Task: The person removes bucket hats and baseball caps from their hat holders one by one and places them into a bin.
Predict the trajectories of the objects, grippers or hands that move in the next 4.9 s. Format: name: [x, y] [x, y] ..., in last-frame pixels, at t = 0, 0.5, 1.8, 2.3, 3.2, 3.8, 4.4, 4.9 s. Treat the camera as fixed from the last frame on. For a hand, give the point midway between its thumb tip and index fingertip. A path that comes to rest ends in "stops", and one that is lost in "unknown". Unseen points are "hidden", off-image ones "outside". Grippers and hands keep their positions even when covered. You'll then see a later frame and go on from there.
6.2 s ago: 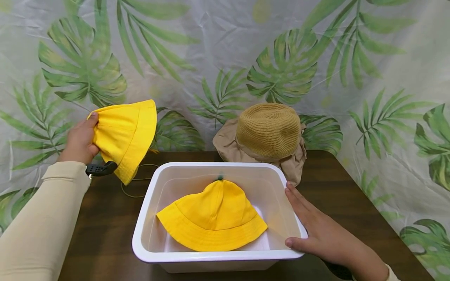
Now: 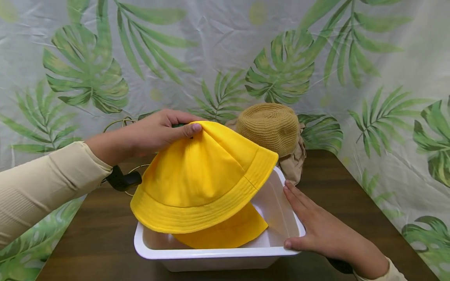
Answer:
yellow bucket hat: [202, 180] [213, 212] [215, 218] [218, 220] [216, 221] [209, 214] stops
left hand: [209, 128] [227, 157] [230, 179] [225, 219] [219, 224] [187, 202] [167, 215] [167, 217]
right hand: [286, 213] [285, 211] [286, 212] [287, 213] [287, 213] [291, 202] [295, 141] [286, 121]

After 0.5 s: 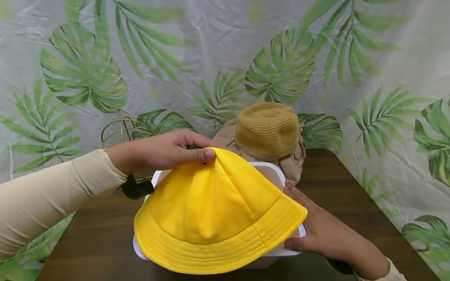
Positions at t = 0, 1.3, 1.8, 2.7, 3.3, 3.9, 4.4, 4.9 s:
yellow bucket hat: [213, 212] [215, 219] [218, 220] [216, 221] [209, 214] stops
left hand: [226, 157] [229, 179] [225, 219] [219, 224] [187, 202] [166, 215] stops
right hand: [285, 211] [286, 212] [287, 213] [287, 213] [292, 202] [295, 140] [285, 120] [278, 115]

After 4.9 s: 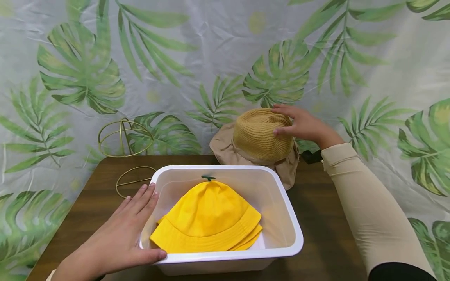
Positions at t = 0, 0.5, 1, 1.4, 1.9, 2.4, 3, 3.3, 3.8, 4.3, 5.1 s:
knit sun hat with beige brim: [259, 144] [259, 144] [259, 144] [259, 142] [259, 142] [259, 143] [260, 137] [260, 133] [257, 127] [248, 126] [260, 126]
right hand: [275, 121] [269, 118] [268, 122] [271, 113] [269, 114] [266, 116] [271, 104] [273, 98] [269, 90] [260, 93] [276, 82]

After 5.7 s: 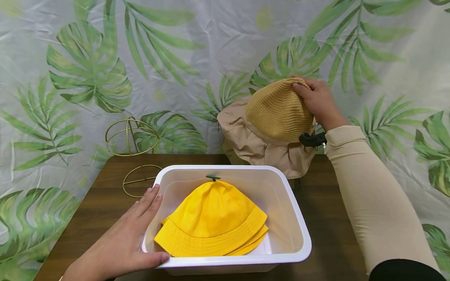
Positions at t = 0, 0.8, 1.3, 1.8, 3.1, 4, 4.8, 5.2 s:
knit sun hat with beige brim: [272, 126] [279, 114] [257, 121] [229, 145] [211, 187] [209, 190] [210, 197] [210, 202]
right hand: [293, 81] [306, 65] [282, 66] [251, 84] [222, 174] [219, 205] unknown

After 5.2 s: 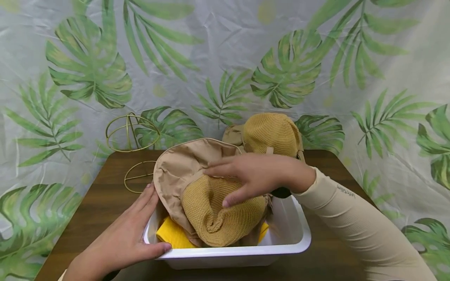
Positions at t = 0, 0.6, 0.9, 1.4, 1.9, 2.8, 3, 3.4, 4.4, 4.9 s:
knit sun hat with beige brim: [211, 197] [211, 200] [210, 205] [209, 206] [210, 213] [214, 215] stops
right hand: [215, 187] [208, 178] [210, 199] [208, 215] [206, 227] [202, 206] [218, 178] [260, 138] [281, 116] [276, 116]

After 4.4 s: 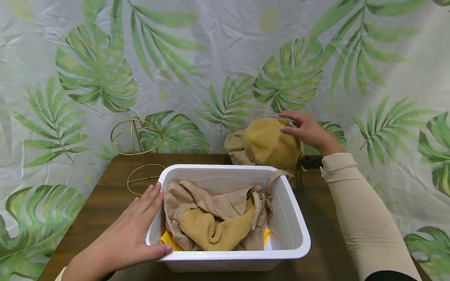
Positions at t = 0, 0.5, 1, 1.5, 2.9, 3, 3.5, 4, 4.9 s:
knit sun hat with khaki brim: [269, 145] [269, 145] [269, 145] [269, 145] [269, 145] [269, 145] [266, 144] [267, 144] [267, 130]
right hand: [282, 122] [278, 121] [278, 123] [277, 122] [280, 121] [281, 122] [280, 123] [282, 121] [285, 96]

